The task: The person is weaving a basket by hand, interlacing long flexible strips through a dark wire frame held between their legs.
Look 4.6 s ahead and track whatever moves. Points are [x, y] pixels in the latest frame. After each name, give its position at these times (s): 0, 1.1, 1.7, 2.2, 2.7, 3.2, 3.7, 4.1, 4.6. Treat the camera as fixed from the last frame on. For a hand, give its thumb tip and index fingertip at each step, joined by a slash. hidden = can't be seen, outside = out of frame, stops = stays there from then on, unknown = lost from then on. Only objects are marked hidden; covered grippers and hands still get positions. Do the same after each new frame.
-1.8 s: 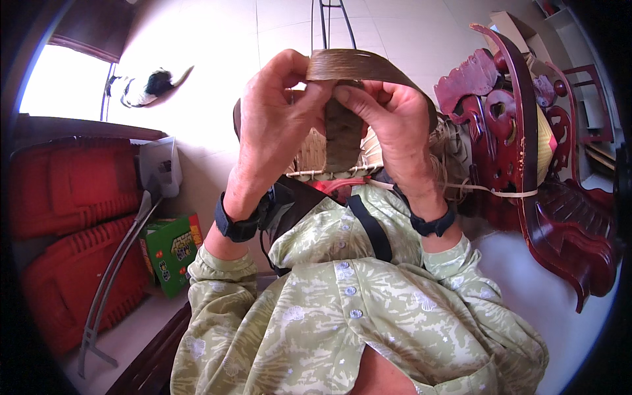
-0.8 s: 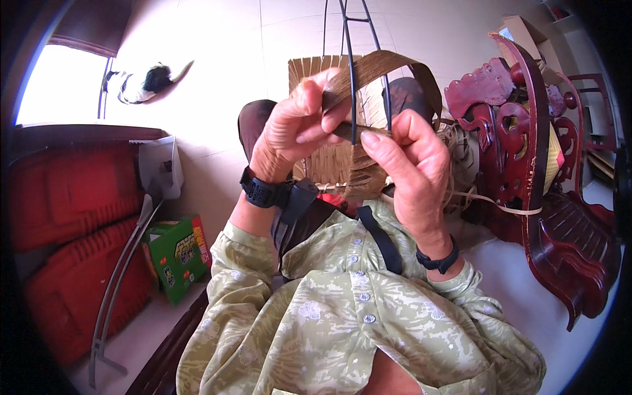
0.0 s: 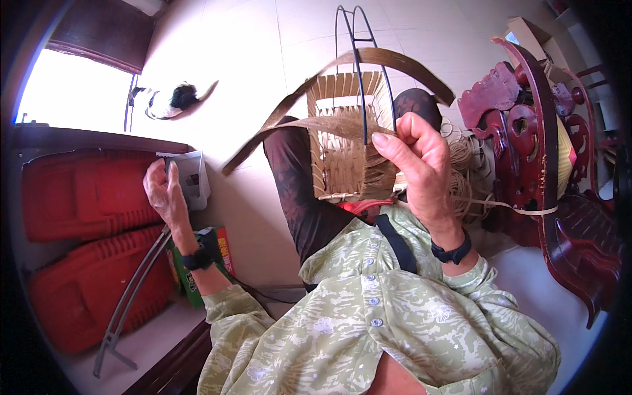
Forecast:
woven basket with dark wire frame: [353, 136] [354, 139] [360, 146] [365, 153] [368, 152] [366, 161] [365, 161] [367, 151] [354, 135]
long flat brown weaving strip: [286, 104] [295, 139] [303, 138] [302, 131] [293, 127] [288, 123] [288, 121] [288, 129] [310, 145]
left hand: [176, 162]/[171, 160] [256, 111]/[248, 82] [190, 101]/[198, 96] [345, 121]/[366, 126] [337, 118]/[341, 145] [345, 116]/[348, 133] [344, 117]/[350, 129] [341, 116]/[344, 146] [366, 158]/[370, 136]
right hand: [380, 136]/[399, 152] [379, 140]/[389, 152] [384, 138]/[401, 156] [383, 133]/[389, 144] [380, 183]/[386, 174] [379, 188]/[386, 180] [377, 179]/[386, 174] [378, 186]/[387, 176] [348, 161]/[363, 109]

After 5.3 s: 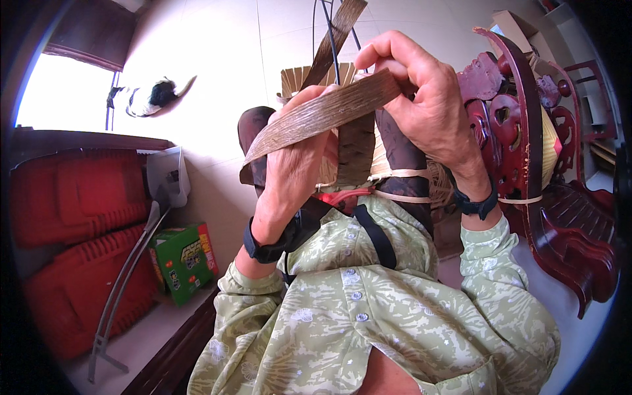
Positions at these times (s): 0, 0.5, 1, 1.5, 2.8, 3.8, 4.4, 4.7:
woven basket with dark wire frame: [336, 123] [340, 117] [340, 111] [344, 110] [337, 127] [373, 125] [383, 129] [374, 127]
long flat brown weaving strip: [321, 114] [310, 69] [320, 61] [451, 105] [383, 104] [391, 169] [374, 209] [392, 189]
left hand: [336, 109]/[338, 99] [345, 101]/[341, 114] [349, 134]/[354, 129] [357, 141]/[369, 145] [357, 172]/[363, 170] [319, 184]/[327, 181] [297, 208]/[295, 189] [286, 198]/[286, 181]
right hand: [377, 85]/[366, 63] [374, 59]/[347, 63] [375, 105]/[354, 108] [548, 94]/[535, 112] [428, 118]/[422, 102] [436, 160]/[420, 143] [323, 158]/[327, 131] [329, 165]/[320, 194]

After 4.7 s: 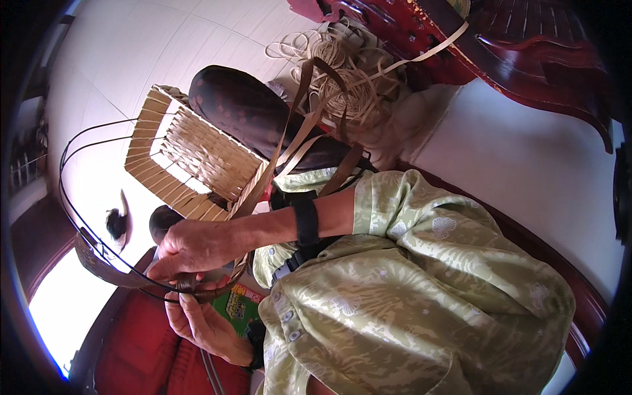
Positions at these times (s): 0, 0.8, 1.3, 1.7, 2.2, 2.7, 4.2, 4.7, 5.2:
woven basket with dark wire frame: [193, 168] [160, 179] [144, 237] [155, 254] [152, 290] [160, 280] [143, 260] [148, 264] [147, 266]
long flat brown weaving strip: [252, 197] [193, 245] [193, 258] [224, 278] [207, 327] [213, 308] [147, 249] [129, 240] [155, 286]
left hand: [181, 297]/[174, 286] [188, 279]/[193, 276] [198, 274]/[197, 272] [205, 275]/[204, 268] [203, 306]/[167, 299] [185, 292]/[180, 292] [167, 276]/[149, 256] [156, 275]/[165, 253] [145, 320]/[136, 286]
right hand: [161, 282]/[188, 282] [193, 250]/[192, 222] [195, 246]/[199, 233] [225, 295]/[214, 289] [192, 322]/[194, 315] [272, 309]/[260, 309] [179, 276]/[184, 270] [180, 280]/[184, 272] [182, 283]/[184, 276]

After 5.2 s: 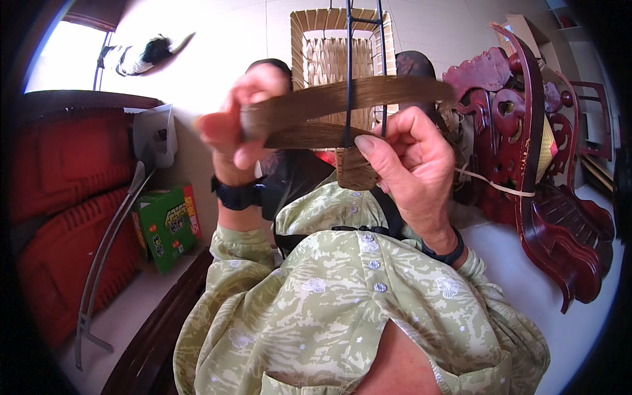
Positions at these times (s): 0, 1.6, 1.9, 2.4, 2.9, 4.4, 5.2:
woven basket with dark wire frame: [344, 84] [347, 82] [365, 66] [358, 72] [357, 87] [363, 76] [357, 74]
long flat brown weaving strip: [306, 104] [390, 111] [384, 138] [276, 122] [262, 132] [326, 74] [421, 76]
left hand: [169, 115]/[243, 73] [311, 83]/[315, 52] [315, 123]/[318, 111] [178, 116]/[178, 105] [324, 120]/[330, 115] [372, 115]/[370, 110] [389, 122]/[396, 117]
right hand: [365, 142]/[381, 140] [375, 148]/[379, 137] [371, 152]/[379, 149] [371, 148]/[387, 148] [382, 129]/[380, 134] [421, 91]/[401, 62] [525, 90]/[502, 102]

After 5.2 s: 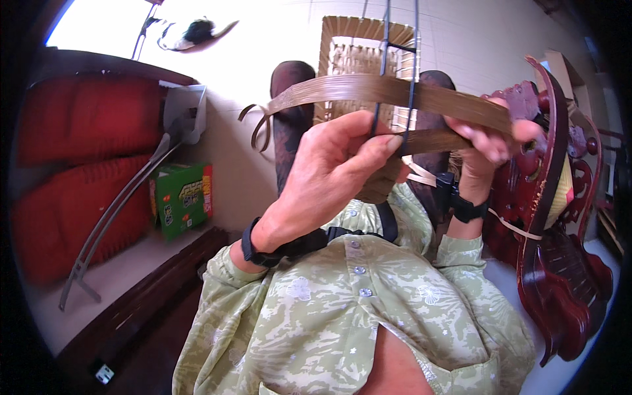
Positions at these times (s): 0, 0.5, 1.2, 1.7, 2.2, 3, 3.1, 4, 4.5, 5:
woven basket with dark wire frame: [365, 89] [374, 91] [374, 90] [378, 92] [372, 90] [368, 103] [362, 101] [375, 102] [372, 97] [371, 102]
long flat brown weaving strip: [430, 99] [462, 145] [480, 140] [438, 113] [494, 138] [404, 193] [396, 195] [390, 145] [401, 124] [410, 142]
left hand: [388, 139]/[397, 135] [380, 156]/[387, 154] [377, 151]/[382, 153] [378, 150]/[384, 151] [377, 150]/[382, 147] [377, 165]/[381, 122] [374, 180]/[365, 105] [357, 131]/[357, 123] [359, 128]/[358, 116] [371, 141]/[371, 88]
right hand: [540, 126]/[512, 136] [555, 174]/[548, 176] [528, 167]/[537, 172] [390, 110]/[373, 80] [512, 133]/[518, 141] [420, 208]/[423, 217] [411, 203]/[413, 215] [398, 165]/[402, 154] [388, 137]/[385, 121] [381, 164]/[386, 142]

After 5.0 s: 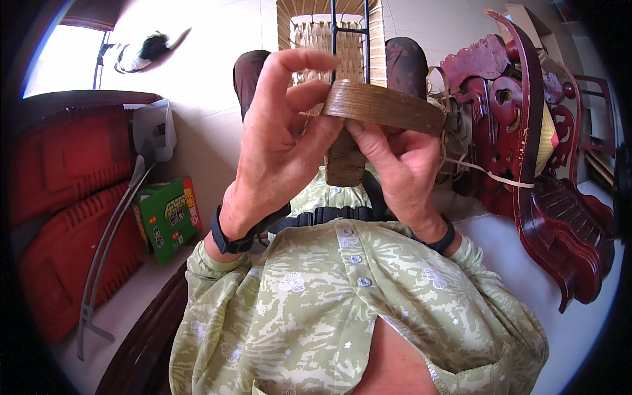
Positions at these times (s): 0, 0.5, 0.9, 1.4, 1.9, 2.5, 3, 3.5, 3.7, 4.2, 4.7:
woven basket with dark wire frame: [332, 71] [330, 67] [320, 60] [317, 58] [316, 63] [313, 69] [315, 70] [371, 63] [360, 63] [338, 64] [329, 76]
long flat brown weaving strip: [380, 105] [379, 102] [371, 88] [365, 88] [354, 88] [205, 86] [249, 55] [268, 57] [246, 80] [296, 56] [276, 108]
left hand: [339, 111]/[329, 57] [342, 127]/[345, 75] [319, 72]/[328, 76] [319, 97]/[347, 96] [295, 99]/[342, 95] [115, 144]/[122, 125] [137, 109]/[130, 94] [108, 84]/[115, 84] [95, 118]/[96, 117] [219, 64]/[228, 53] [284, 122]/[309, 134]
right hand: [355, 133]/[355, 110] [356, 133]/[362, 125] [355, 133]/[369, 135] [351, 130]/[365, 130] [341, 138]/[355, 137] [340, 133]/[361, 139] [343, 129]/[363, 136] [339, 142]/[359, 145] [344, 138]/[355, 134] [349, 137]/[365, 140] [345, 127]/[362, 133]

